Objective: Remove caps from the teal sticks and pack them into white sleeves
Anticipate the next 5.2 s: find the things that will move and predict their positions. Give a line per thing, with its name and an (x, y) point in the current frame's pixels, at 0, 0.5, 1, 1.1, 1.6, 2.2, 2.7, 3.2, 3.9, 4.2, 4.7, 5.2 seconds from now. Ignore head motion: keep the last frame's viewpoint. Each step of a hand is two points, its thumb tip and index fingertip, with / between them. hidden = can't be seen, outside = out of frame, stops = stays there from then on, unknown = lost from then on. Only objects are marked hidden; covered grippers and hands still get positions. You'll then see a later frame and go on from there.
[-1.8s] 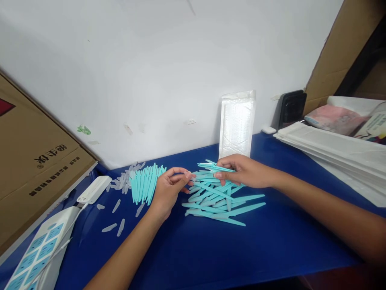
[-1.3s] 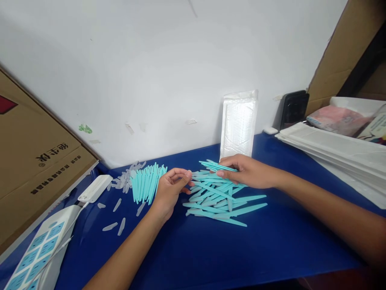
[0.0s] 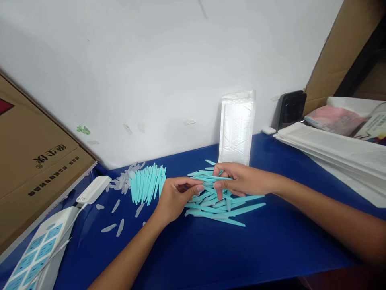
bunch of teal sticks: (213, 178) (214, 173) (223, 156) (223, 151) (224, 151) (223, 150) (225, 150) (226, 149) (225, 149) (212, 166) (207, 175) (203, 176)
handful of clear plastic caps: (122, 180) (122, 180) (122, 180) (122, 180) (122, 180) (122, 180) (120, 182) (118, 185) (103, 182) (145, 173) (174, 176) (186, 181)
teal stick with clear cap: (213, 180) (213, 175) (203, 166) (206, 171) hidden hidden hidden hidden hidden hidden hidden hidden
left hand: (205, 186)/(205, 184) (199, 180)/(198, 180) (186, 171)/(186, 172) (188, 173)/(188, 175) (171, 170)/(157, 163) (118, 184)/(108, 180) (129, 174)/(132, 166) (130, 175)/(129, 180) (117, 167)/(114, 183) (157, 156)/(147, 174) (185, 160)/(175, 182) (191, 162)/(181, 184)
right hand: (213, 189)/(218, 184) (216, 183)/(218, 179) (223, 161)/(228, 165) (224, 153)/(230, 163) (222, 154)/(229, 164) (222, 153)/(227, 162) (224, 153)/(228, 161) (224, 152)/(228, 160) (224, 152)/(229, 160) (215, 170)/(224, 182) (210, 178)/(219, 189) (196, 188)/(204, 192)

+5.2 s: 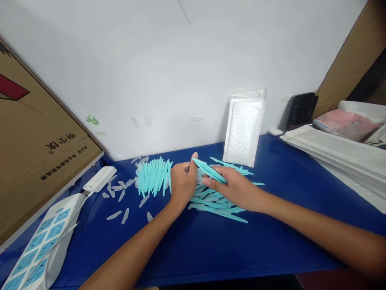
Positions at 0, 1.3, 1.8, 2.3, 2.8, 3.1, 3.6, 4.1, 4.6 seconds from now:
bunch of teal sticks: (209, 171) (218, 161) (216, 164) (215, 166) (216, 166) (216, 166) (213, 169) (213, 167) (213, 177)
handful of clear plastic caps: (194, 173) (203, 188) (188, 174) (191, 177) (191, 176) (191, 176) (195, 183) (197, 183) (188, 175)
left hand: (198, 156)/(187, 177) (217, 171)/(205, 198) (190, 154)/(187, 179) (193, 156)/(191, 181) (193, 156)/(191, 181) (192, 155)/(190, 180) (201, 163)/(195, 189) (197, 160)/(197, 188) (188, 155)/(188, 176)
right hand: (203, 182)/(209, 186) (212, 175)/(211, 179) (219, 164)/(230, 175) (219, 165)/(229, 179) (219, 166)/(230, 179) (219, 166)/(230, 179) (218, 168)/(221, 174) (218, 167)/(222, 173) (215, 185)/(223, 189)

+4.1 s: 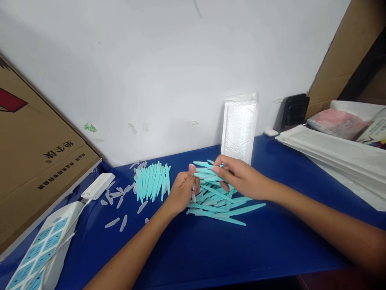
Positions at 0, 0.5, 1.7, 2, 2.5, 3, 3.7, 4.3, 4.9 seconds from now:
bunch of teal sticks: (209, 171) (210, 181) (211, 183) (213, 177) (217, 178) (220, 176) (220, 176) (219, 176) (215, 167)
handful of clear plastic caps: (194, 188) (185, 180) (190, 178) (183, 179) hidden hidden hidden hidden (182, 173)
left hand: (194, 164)/(194, 192) (185, 160)/(186, 181) (199, 166)/(194, 186) (198, 177)/(186, 191) (204, 208)/(199, 206) (197, 180)/(192, 179) (196, 179)/(192, 184) (203, 183)/(195, 187) (192, 166)/(196, 166)
right hand: (213, 171)/(219, 176) (211, 188)/(220, 192) (210, 197)/(220, 202) (215, 182)/(223, 187) (221, 187)/(232, 189) (221, 176)/(239, 180) (221, 175)/(238, 179) (220, 173)/(236, 181) (217, 168)/(222, 172)

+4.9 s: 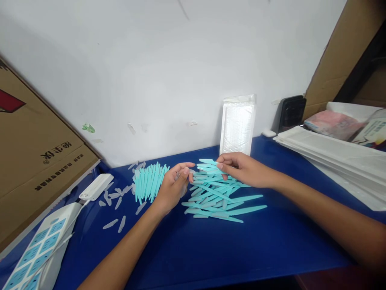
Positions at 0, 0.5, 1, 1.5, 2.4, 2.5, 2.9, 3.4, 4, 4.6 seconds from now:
bunch of teal sticks: (213, 168) (213, 167) (213, 167) (214, 170) (210, 172) (210, 170) (216, 161) stops
handful of clear plastic caps: (180, 174) (180, 175) (182, 177) (179, 178) (183, 178) (182, 178) (178, 181) (177, 188) (175, 176) (179, 177)
left hand: (191, 167)/(195, 167) (191, 167)/(188, 177) (195, 172)/(199, 168) (195, 173)/(195, 175) (200, 173)/(191, 178) (197, 169)/(191, 177) (183, 165)/(184, 173) (189, 195)/(186, 193) (190, 172)/(190, 176) (192, 171)/(195, 164)
right hand: (215, 169)/(220, 173) (216, 167)/(220, 172) (217, 168)/(220, 172) (218, 170)/(220, 175) (214, 171)/(216, 177) (214, 168)/(216, 174) (219, 160)/(222, 167) stops

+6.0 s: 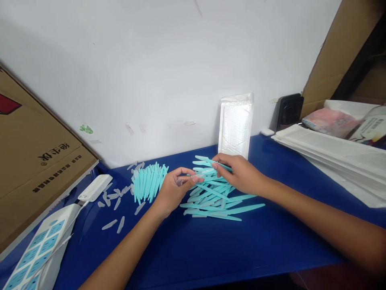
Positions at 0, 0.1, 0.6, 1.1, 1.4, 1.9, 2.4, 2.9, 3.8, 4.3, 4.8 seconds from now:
bunch of teal sticks: (209, 166) (209, 166) (209, 167) (204, 171) (207, 169) (208, 179) hidden hidden hidden hidden hidden
bunch of teal sticks: hidden hidden hidden hidden hidden hidden hidden hidden (157, 185) (157, 177) (157, 170)
handful of clear plastic caps: (182, 179) (182, 179) (182, 180) (186, 183) (183, 180) (165, 175) (164, 174) (152, 170) hidden hidden hidden
left hand: (200, 176)/(197, 176) (200, 176)/(195, 177) (200, 176)/(196, 178) (207, 181)/(201, 184) (199, 173)/(198, 178) (166, 158)/(170, 171) (165, 158)/(166, 172) (153, 156)/(151, 166) (123, 149)/(130, 162) stops
right hand: (213, 165)/(214, 170) (214, 165)/(214, 170) (213, 166)/(213, 170) (210, 172)/(212, 177) (212, 167)/(214, 172) (211, 180)/(208, 180) (208, 233)/(208, 206) (174, 196)/(181, 198) (141, 175)/(164, 177) unknown

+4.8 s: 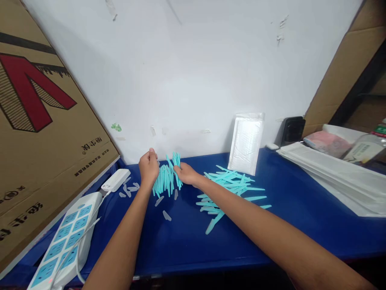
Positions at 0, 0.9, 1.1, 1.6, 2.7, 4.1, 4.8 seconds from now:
bunch of teal sticks: (176, 168) (176, 168) (177, 167) (184, 166) (192, 158) (235, 166) (232, 173)
handful of clear plastic caps: hidden hidden hidden hidden hidden (190, 173) (197, 177)
left hand: (152, 149)/(157, 160) (141, 155)/(144, 161) (152, 159)/(150, 162) (142, 159)/(143, 165) (155, 145)/(160, 153) (201, 169)/(203, 176) (210, 173)/(210, 181)
right hand: (169, 172)/(172, 168) (172, 167)/(169, 168) (172, 166)/(170, 167) (179, 164)/(178, 166) (183, 149)/(186, 153) (234, 173)/(243, 180) (231, 179)/(239, 184)

